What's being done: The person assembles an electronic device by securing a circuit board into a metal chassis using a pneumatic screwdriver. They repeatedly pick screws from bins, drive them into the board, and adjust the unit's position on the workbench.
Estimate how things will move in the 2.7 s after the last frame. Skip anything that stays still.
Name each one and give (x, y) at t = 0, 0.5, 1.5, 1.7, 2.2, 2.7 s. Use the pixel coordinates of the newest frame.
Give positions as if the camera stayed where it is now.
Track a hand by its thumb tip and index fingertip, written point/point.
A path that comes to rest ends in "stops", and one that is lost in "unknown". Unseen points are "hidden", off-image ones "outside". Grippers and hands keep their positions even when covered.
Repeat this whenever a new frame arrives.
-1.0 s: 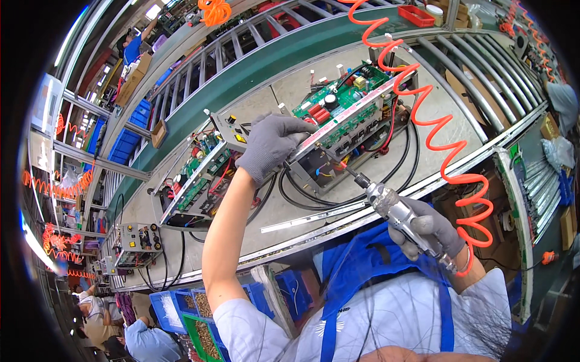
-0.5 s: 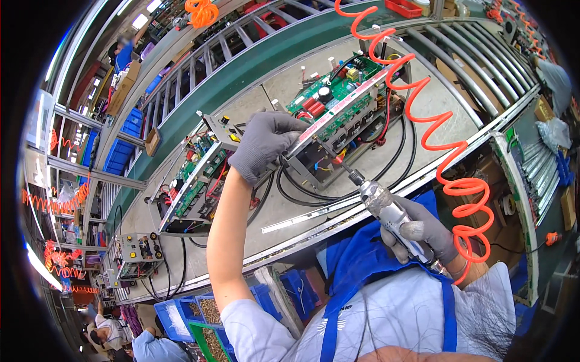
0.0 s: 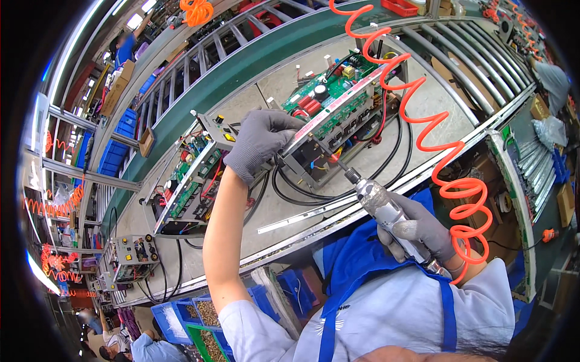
silver pneumatic screwdriver with orange coiled hose: (384, 210) (391, 211) (481, 151) (484, 152) hidden hidden
metal chassis with green circuit board: (337, 116) (337, 116) (339, 115) (338, 111) (336, 110) (347, 101)
left hand: (292, 137)/(299, 127) (290, 137)/(297, 127) (308, 169)/(270, 160) (310, 165)/(277, 162) (313, 165)/(269, 175) (301, 146)/(275, 149)
right hand: (395, 231)/(370, 203) (403, 228)/(372, 201) (482, 142)/(478, 143) (480, 157)/(473, 157) (374, 29)/(361, 27) (375, 35)/(368, 43)

